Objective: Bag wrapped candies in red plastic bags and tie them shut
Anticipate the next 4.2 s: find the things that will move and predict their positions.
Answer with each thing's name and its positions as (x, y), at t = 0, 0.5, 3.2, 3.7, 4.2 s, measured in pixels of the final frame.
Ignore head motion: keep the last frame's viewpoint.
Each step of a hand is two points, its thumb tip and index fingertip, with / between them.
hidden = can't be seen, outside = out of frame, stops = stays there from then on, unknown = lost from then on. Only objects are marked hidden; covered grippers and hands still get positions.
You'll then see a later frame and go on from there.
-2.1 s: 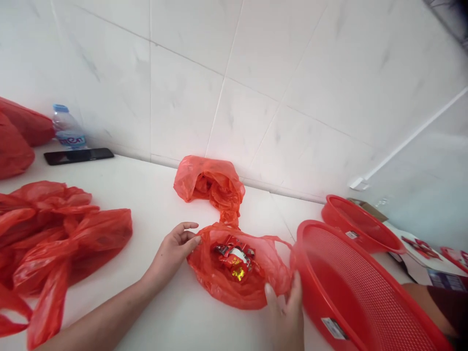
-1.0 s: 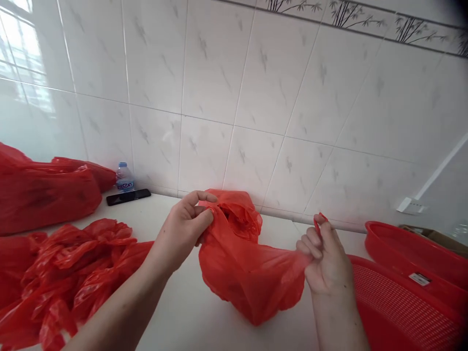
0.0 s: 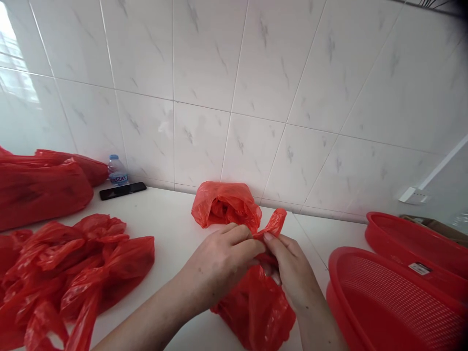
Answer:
red plastic bag of candies: (254, 300) (258, 301) (233, 304) (235, 303) (251, 308)
left hand: (252, 255)/(264, 258) (248, 240)/(249, 247) (233, 302)/(238, 301) (234, 341)/(224, 257) outside
right hand: (266, 230)/(268, 256) (272, 254)/(257, 248) (236, 293)/(234, 290) (239, 309)/(237, 272) (272, 262)/(266, 273)

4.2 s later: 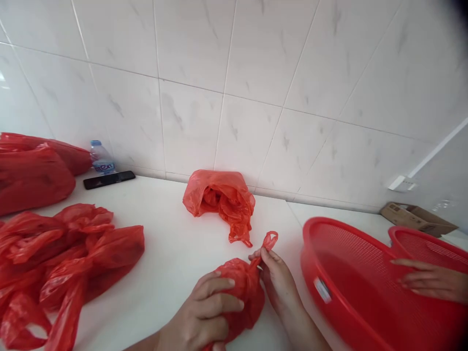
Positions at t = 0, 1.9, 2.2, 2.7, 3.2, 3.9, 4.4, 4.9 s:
red plastic bag of candies: (240, 292) (128, 240) (68, 245) (78, 242) stops
red plastic bag: (240, 226) (240, 226) (240, 226) (235, 235) (275, 230) (264, 260) (276, 250) (264, 233)
empty red plastic bag: hidden hidden hidden hidden hidden (236, 224) (210, 209) (200, 215)
left hand: (228, 346)/(229, 340) (108, 231)/(117, 215) (51, 266)/(61, 229) (211, 257)/(223, 234) (232, 221)/(231, 207) (232, 220)/(234, 213) (217, 219)/(222, 214) (235, 222)/(240, 218)
right hand: (263, 248)/(257, 259) (248, 269)/(242, 267) (243, 272)/(239, 264) (239, 254)/(231, 255) (308, 237)/(312, 253) (266, 253)/(268, 268) (275, 264)/(275, 252) (281, 255)/(274, 248)

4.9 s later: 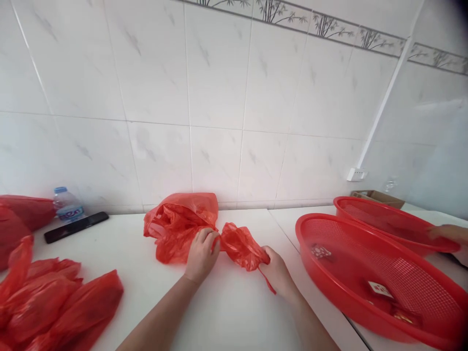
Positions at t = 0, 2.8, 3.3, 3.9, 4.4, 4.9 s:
red plastic bag: (244, 247) (239, 267) (251, 283) (257, 287) (254, 294) (252, 291)
empty red plastic bag: (179, 244) (159, 273) stops
right hand: (263, 265)/(256, 260) (269, 279)/(264, 281) (258, 289)/(252, 266) (270, 262)/(276, 275) (253, 270)/(251, 250) (249, 264)/(251, 262)

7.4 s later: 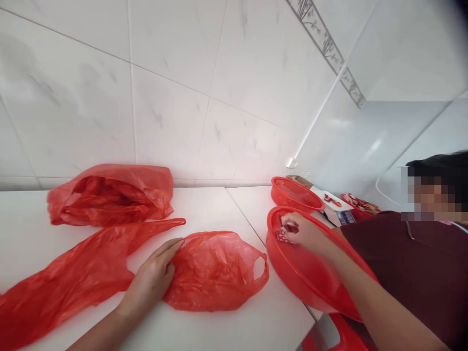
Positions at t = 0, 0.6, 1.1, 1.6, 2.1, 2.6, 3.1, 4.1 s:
red candy with white label: (290, 226) (199, 257) (199, 257) (199, 257) (199, 257) (199, 257) (199, 257) hidden
red and gold candy: (292, 229) (220, 266) (220, 266) (220, 266) (220, 266) (220, 266) (220, 266) hidden
red candy with white spots: (282, 237) hidden hidden (281, 207) (202, 278) stops
small dark red and white candy: hidden hidden hidden (283, 234) (283, 234) (282, 225) (282, 220) (206, 273)
left hand: (166, 264)/(183, 243) (168, 262)/(183, 241) (170, 261)/(185, 241) (168, 260)/(183, 241) (168, 262)/(183, 242) (169, 262)/(184, 241) (166, 264)/(185, 242) (171, 244)/(169, 220)
right hand: (289, 233)/(284, 231) (254, 217)/(254, 211) unknown

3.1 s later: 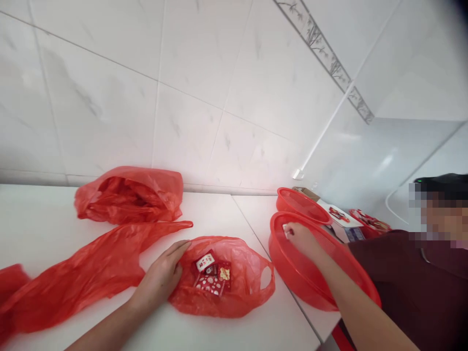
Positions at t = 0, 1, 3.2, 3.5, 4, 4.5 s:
red plastic bag: (219, 278) (216, 280) (211, 276) (206, 278) (207, 282) (210, 285)
small dark red and white candy: (287, 230) (212, 276) hidden hidden hidden hidden
left hand: (173, 265)/(192, 245) (182, 245)/(181, 222) (193, 239)/(197, 247) (188, 240)/(193, 247) (210, 255)/(204, 250) (213, 256)/(209, 235)
right hand: (288, 228)/(285, 230) (255, 275)/(260, 263) (231, 239)/(227, 255) (215, 245)/(202, 245) (205, 254)/(199, 249) (209, 245)/(206, 249)

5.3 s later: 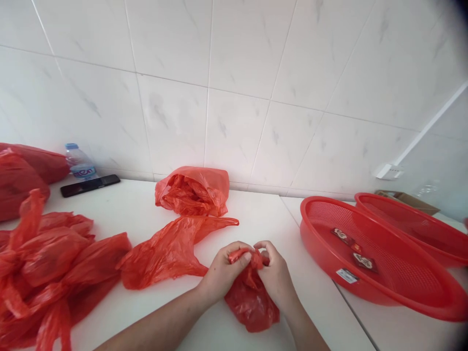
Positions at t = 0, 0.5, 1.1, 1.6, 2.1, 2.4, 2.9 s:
red plastic bag: (250, 292) (247, 290) (268, 277) (273, 293) (241, 284) (117, 207) (78, 229)
empty red plastic bag: (165, 253) (165, 253) (165, 253) (165, 253) (165, 253) (165, 253) (178, 254)
left hand: (252, 253)/(257, 255) (245, 264)/(255, 270) (259, 287)/(274, 289) (285, 337)/(288, 311) (247, 285)/(255, 271) (132, 212)/(139, 202) (181, 250)/(182, 221)
right hand: (252, 261)/(252, 252) (263, 251)/(249, 251) (278, 245)/(280, 238) (279, 246)/(278, 242) (265, 249)/(261, 249) (261, 252)/(258, 250) (258, 253)/(256, 252)

